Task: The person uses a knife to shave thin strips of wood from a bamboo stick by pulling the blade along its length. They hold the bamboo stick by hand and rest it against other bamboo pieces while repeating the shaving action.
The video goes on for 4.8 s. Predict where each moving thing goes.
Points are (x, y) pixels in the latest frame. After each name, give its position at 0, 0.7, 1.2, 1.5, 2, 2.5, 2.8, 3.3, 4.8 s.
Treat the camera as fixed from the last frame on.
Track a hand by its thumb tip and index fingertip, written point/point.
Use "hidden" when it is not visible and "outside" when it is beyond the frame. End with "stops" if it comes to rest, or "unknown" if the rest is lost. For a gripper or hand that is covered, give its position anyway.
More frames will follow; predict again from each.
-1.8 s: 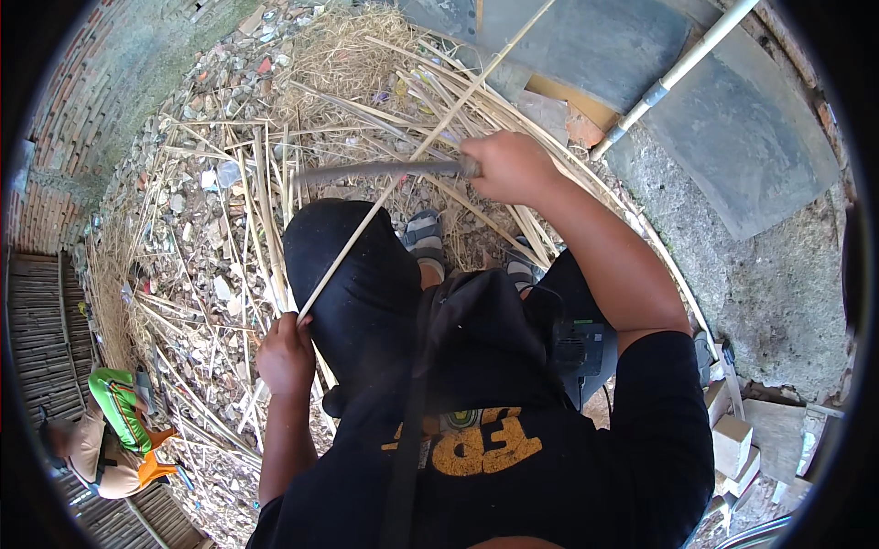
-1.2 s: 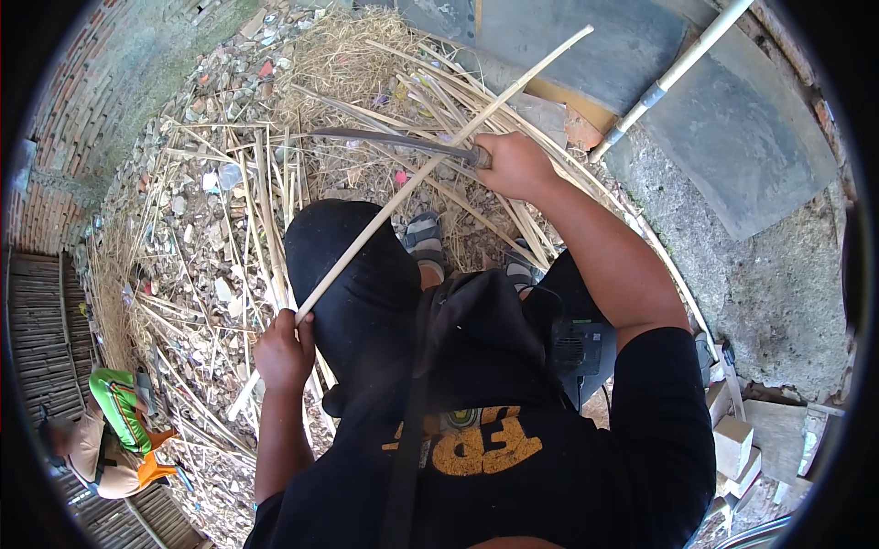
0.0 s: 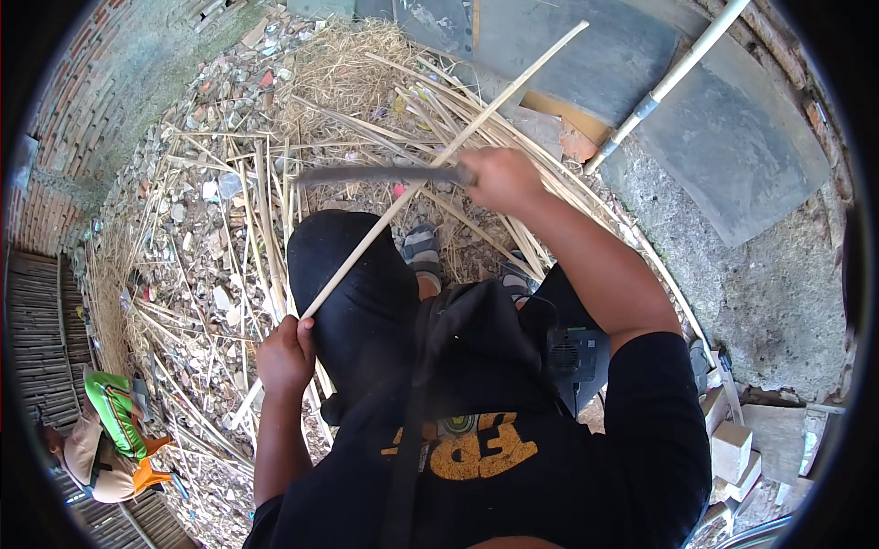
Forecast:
long knife: (387, 173) (409, 133) (422, 107) (416, 104) (378, 191) (388, 169) (390, 179) (396, 143) (383, 170)
thin bamboo strip: (405, 196) (403, 194) (379, 184) (376, 183) (393, 202) (397, 200) (400, 206) (398, 198) (394, 195)
right hand: (474, 183)/(471, 168) (484, 166)/(485, 154) (485, 156)/(490, 145) (485, 153)/(490, 140) (469, 191)/(466, 173) (476, 184)/(473, 165) (475, 185)/(469, 167) (476, 175)/(477, 160) (474, 180)/(470, 165)

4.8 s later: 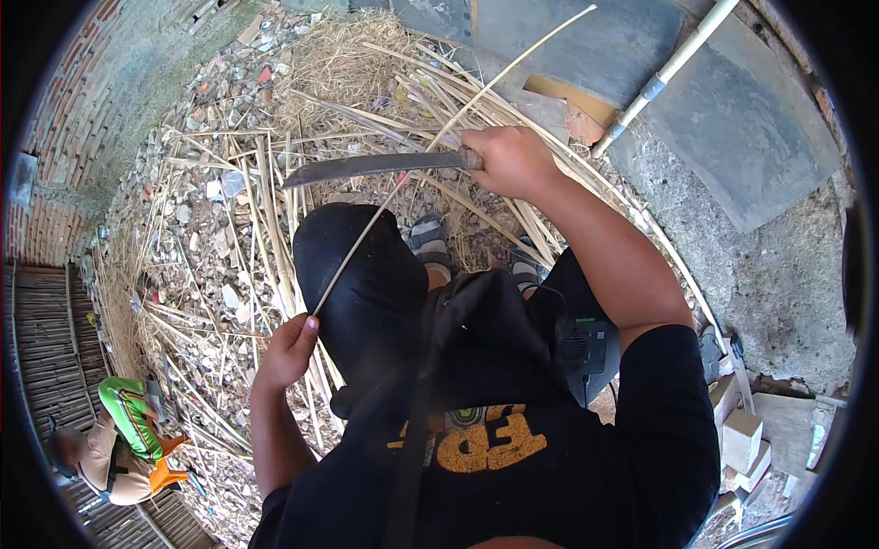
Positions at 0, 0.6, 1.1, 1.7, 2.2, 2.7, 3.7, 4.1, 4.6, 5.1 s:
long knife: (385, 162) (388, 156) (399, 132) (384, 175) (402, 153) (398, 152) (403, 156) (403, 131) (441, 93) (426, 90)
left hand: (313, 316)/(311, 343) (310, 317)/(315, 333) (318, 310)/(312, 326) (321, 310)/(311, 325) (328, 298)/(316, 315) (325, 319)/(314, 332) (324, 313)/(314, 324) stops
right hand: (478, 169)/(474, 153) (480, 169)/(477, 154) (481, 162)/(481, 147) (480, 178)/(472, 164) (490, 166)/(485, 154) (480, 177)/(479, 165) (489, 172)/(484, 157) (479, 164)/(479, 152) (504, 136)/(503, 123) (491, 141)/(492, 124)

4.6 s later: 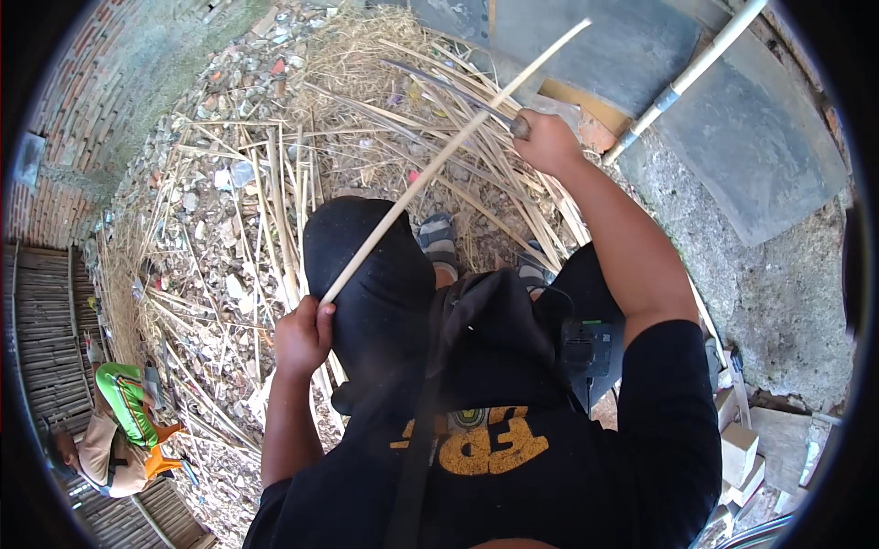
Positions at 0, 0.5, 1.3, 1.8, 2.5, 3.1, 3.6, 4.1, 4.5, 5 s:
long knife: (456, 92) (442, 88) (404, 135) (398, 181) (395, 176) (403, 154) (384, 199) (399, 167) (402, 183) (401, 197)
thin bamboo strip: (412, 191) (413, 178) (396, 169) (399, 177) (396, 177) (399, 179) (401, 186) (404, 185) (404, 195) (400, 210)
left hand: (329, 304)/(316, 316) (330, 303)/(317, 318) (327, 307)/(316, 327) (327, 323)/(320, 341) (323, 322)/(319, 339) (325, 323)/(316, 338) (324, 328)/(314, 337) (324, 322)/(316, 332) (317, 323)/(310, 326) (314, 318)/(310, 322)
right hand: (518, 138)/(517, 125) (505, 142)/(506, 126) (492, 163)/(489, 145) (485, 185)/(483, 165) (489, 182)/(486, 164) (491, 176)/(492, 162) (471, 200)/(468, 185) (487, 185)/(483, 170) (488, 192)/(487, 175) (493, 196)/(488, 185)

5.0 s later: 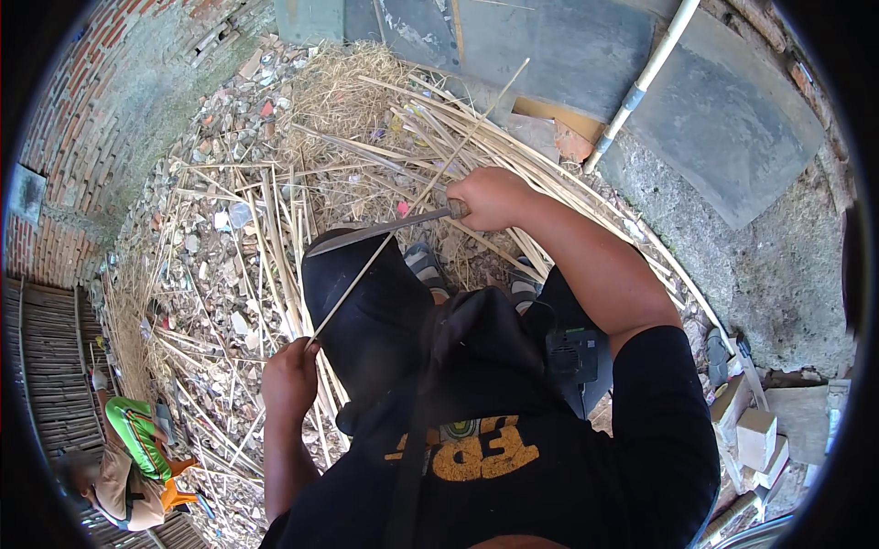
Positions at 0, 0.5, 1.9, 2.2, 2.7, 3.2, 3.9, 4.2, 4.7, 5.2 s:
long knife: (386, 228) (372, 224) (401, 167) (382, 206) (402, 159) (376, 207) (379, 209) (381, 187) (385, 175) (372, 187)
thin bamboo strip: (386, 240) (387, 235) (378, 224) (380, 223) (375, 230) (378, 240) (378, 237) (376, 224) (382, 230) (380, 223)
left hand: (314, 347)/(311, 350) (316, 346)/(308, 366) (318, 342)/(310, 348) (319, 342)/(311, 352) (316, 342)/(306, 353) (309, 363)/(301, 371) (308, 362)/(301, 368) (307, 361)/(300, 368) (308, 356)/(300, 361) (304, 352)/(306, 351)
right hand: (471, 218)/(466, 208) (462, 222)/(452, 206) (465, 194)/(460, 182) (462, 212)/(457, 200) (467, 193)/(463, 180) (464, 216)/(459, 201) (463, 209)/(458, 200) (463, 196)/(456, 187) (472, 191)/(464, 180) (461, 196)/(454, 179)

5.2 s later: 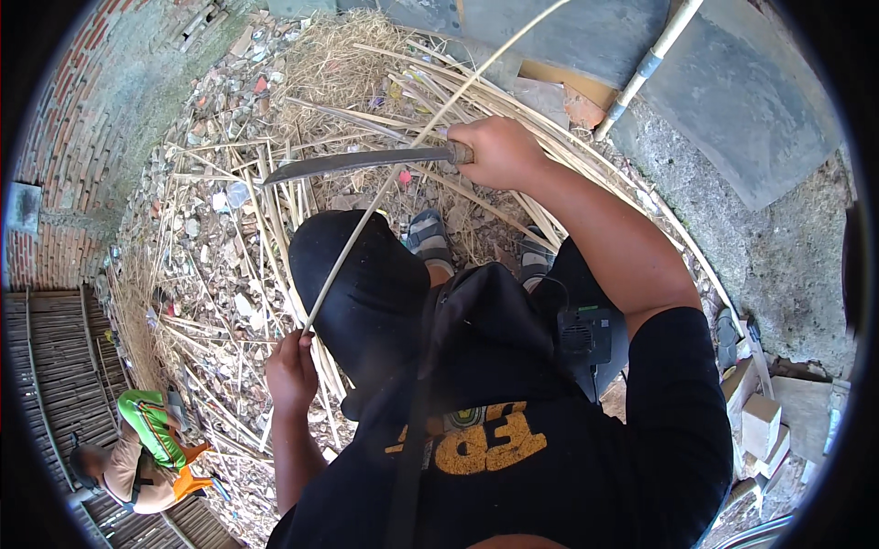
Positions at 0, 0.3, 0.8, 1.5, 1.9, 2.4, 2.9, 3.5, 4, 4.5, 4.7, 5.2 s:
long knife: (368, 159) (374, 181) (371, 156) (392, 72) (388, 78) (387, 75) (360, 135) (370, 164) (385, 130) (370, 173) (419, 87) (396, 100)
thin bamboo strip: (379, 196) (370, 199) (375, 188) (374, 168) (406, 174) (407, 167) (380, 182) (380, 197) (386, 194) (382, 190) (387, 190) (387, 181)
left hand: (304, 337)/(306, 335) (309, 335)/(310, 339) (311, 337)/(317, 347) (303, 356)/(317, 363) (303, 353)/(312, 355) (323, 330)/(306, 316) (317, 337)/(324, 347) (320, 329)/(316, 338) stops
right hand: (465, 166)/(456, 148) (465, 180)/(455, 162) (459, 172)/(451, 151) (441, 149)/(442, 139) (438, 153)/(440, 136) (438, 154)/(438, 140) (442, 156)/(448, 141) (464, 171)/(453, 154) (471, 156)/(464, 141) (467, 156)/(463, 140) (499, 124)/(497, 111) (481, 131)/(478, 123)

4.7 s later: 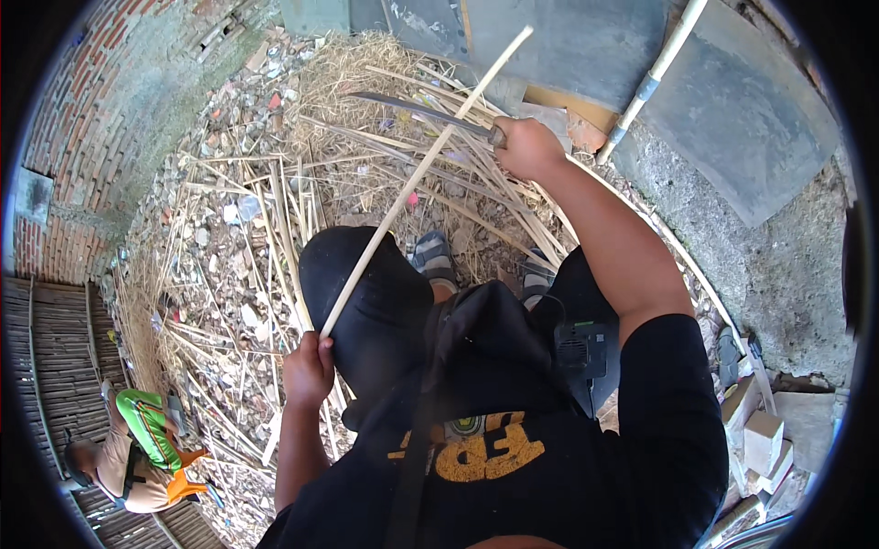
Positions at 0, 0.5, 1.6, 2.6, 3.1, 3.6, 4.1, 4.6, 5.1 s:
long knife: (427, 111) (405, 123) (392, 159) (391, 159) (395, 153) (368, 211) (371, 187) (370, 214) (411, 121)
right hand: (502, 148)/(500, 136) (484, 154)/(482, 147) (471, 185)/(466, 172) (471, 185)/(466, 171) (467, 179)/(465, 165) (454, 208)/(445, 189) (461, 195)/(453, 187) (457, 197)/(451, 183) (483, 156)/(478, 138)

